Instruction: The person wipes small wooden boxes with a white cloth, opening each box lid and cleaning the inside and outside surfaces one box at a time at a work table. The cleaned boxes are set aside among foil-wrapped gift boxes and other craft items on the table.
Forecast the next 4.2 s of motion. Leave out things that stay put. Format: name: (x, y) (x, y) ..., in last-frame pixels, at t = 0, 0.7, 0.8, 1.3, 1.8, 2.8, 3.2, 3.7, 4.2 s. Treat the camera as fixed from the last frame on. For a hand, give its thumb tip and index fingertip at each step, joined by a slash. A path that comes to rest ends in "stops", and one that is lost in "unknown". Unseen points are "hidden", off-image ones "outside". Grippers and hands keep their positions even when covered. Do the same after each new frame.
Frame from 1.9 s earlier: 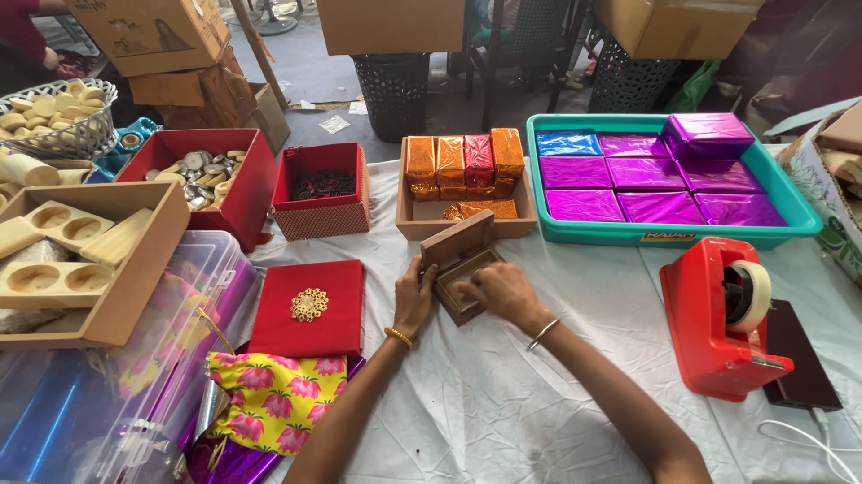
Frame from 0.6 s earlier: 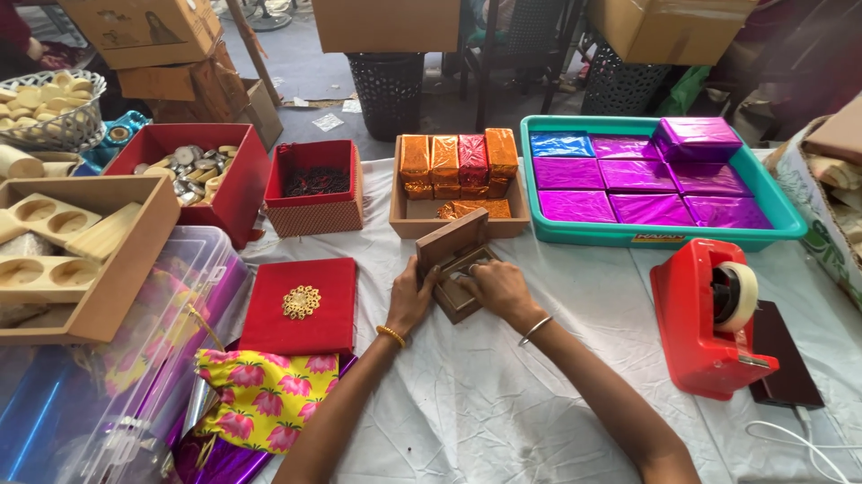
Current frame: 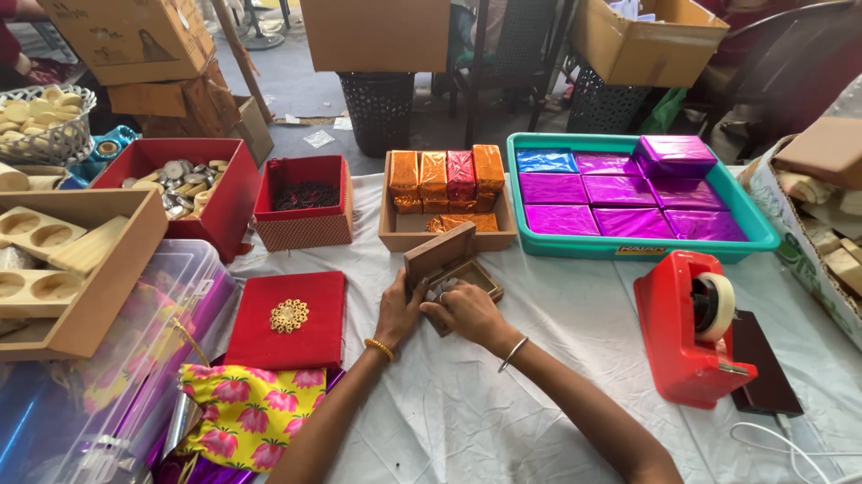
white cloth: (447, 286) (460, 277) (437, 286) (456, 278) (442, 289) (454, 281) (450, 287) (460, 277) (466, 280)
right hand: (425, 305)/(450, 312) (430, 300)/(455, 295) (417, 311)/(441, 300) (432, 296)/(465, 292) (422, 312)/(441, 301) (432, 300)/(452, 292) (428, 305)/(453, 304) (440, 296)/(464, 297) (434, 306)/(466, 309)

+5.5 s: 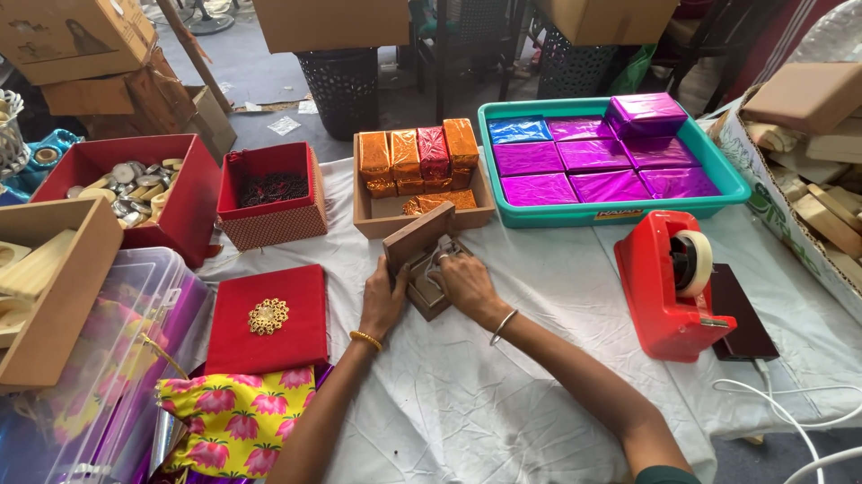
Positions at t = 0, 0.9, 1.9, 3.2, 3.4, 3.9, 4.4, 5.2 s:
white cloth: (442, 253) (426, 271) (425, 266) (436, 276) (431, 278) (419, 278) stops
right hand: (427, 277)/(446, 272) (409, 293)/(423, 277) (409, 302)/(440, 291) (426, 286)/(442, 283) (425, 284)/(442, 287) (407, 293)/(431, 287) (408, 298)/(436, 295) (415, 289)/(442, 298)

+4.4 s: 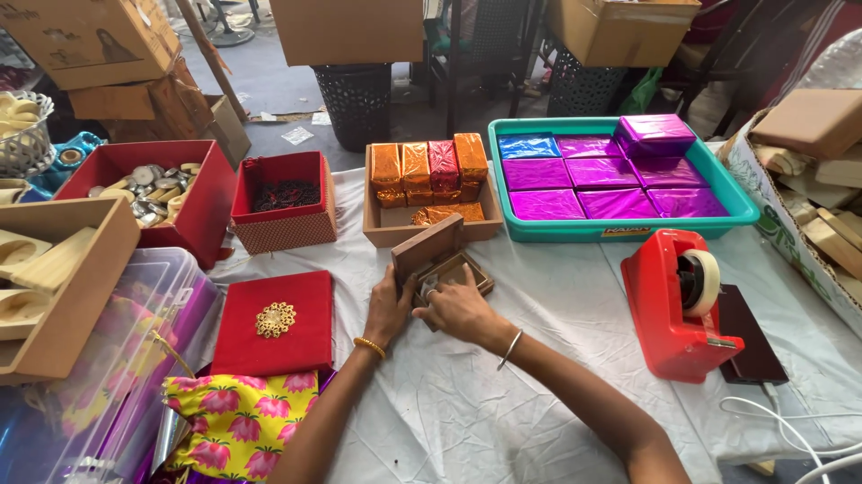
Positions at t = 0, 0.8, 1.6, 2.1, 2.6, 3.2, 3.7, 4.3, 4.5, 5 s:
white cloth: (430, 288) (429, 289) (433, 278) (442, 285) (456, 263) (463, 254) (464, 263) stops
right hand: (416, 307)/(443, 306) (423, 299)/(449, 308) (422, 303)/(443, 305) (430, 294)/(448, 300) (433, 292)/(451, 295) (461, 250)/(459, 239) (470, 265)/(472, 252) (465, 258)/(472, 257) stops

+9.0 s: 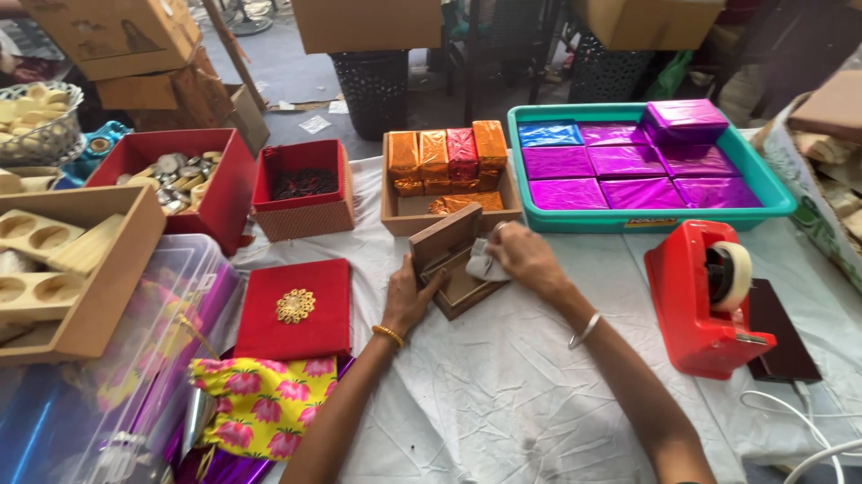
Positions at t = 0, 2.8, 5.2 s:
white cloth: (485, 263) (447, 290) (490, 281)
left hand: (442, 271)/(422, 259) (540, 423)/(485, 327) (490, 291)/(481, 272)
right hand: (489, 252)/(498, 250) (457, 287)/(448, 277) outside

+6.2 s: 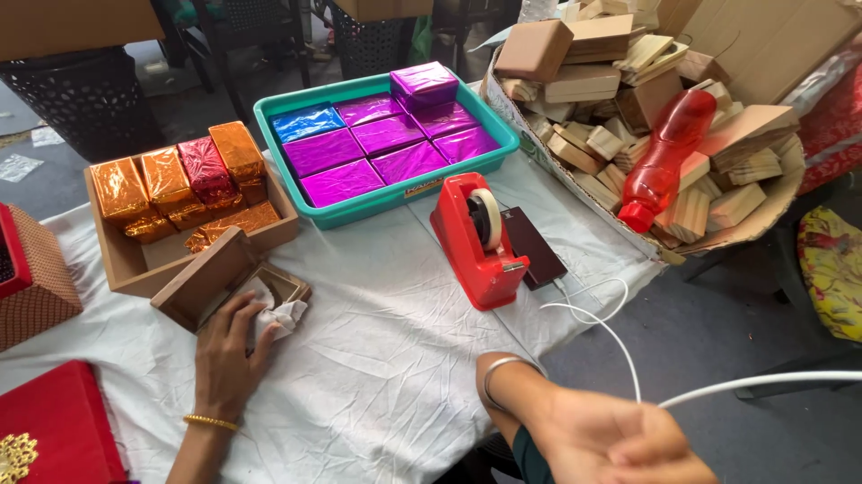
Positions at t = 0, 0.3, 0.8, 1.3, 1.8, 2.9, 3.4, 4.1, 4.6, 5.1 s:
small hinged wooden box: (226, 289) (233, 292) (238, 297) (248, 299) (249, 296) (243, 279) (239, 265) stops
white cloth: (275, 315) (263, 322) (268, 336) (255, 335) (271, 321) (255, 309) (265, 284) (263, 292) (259, 291) hidden
left hand: (277, 325)/(261, 305) (241, 324)/(202, 301) (204, 316)/(146, 314) (217, 318)/(203, 317) (218, 314)/(202, 307) (228, 303)/(165, 301) (226, 296)/(176, 281) (232, 295)/(173, 281) (238, 296)/(178, 283) (240, 297)/(185, 284)

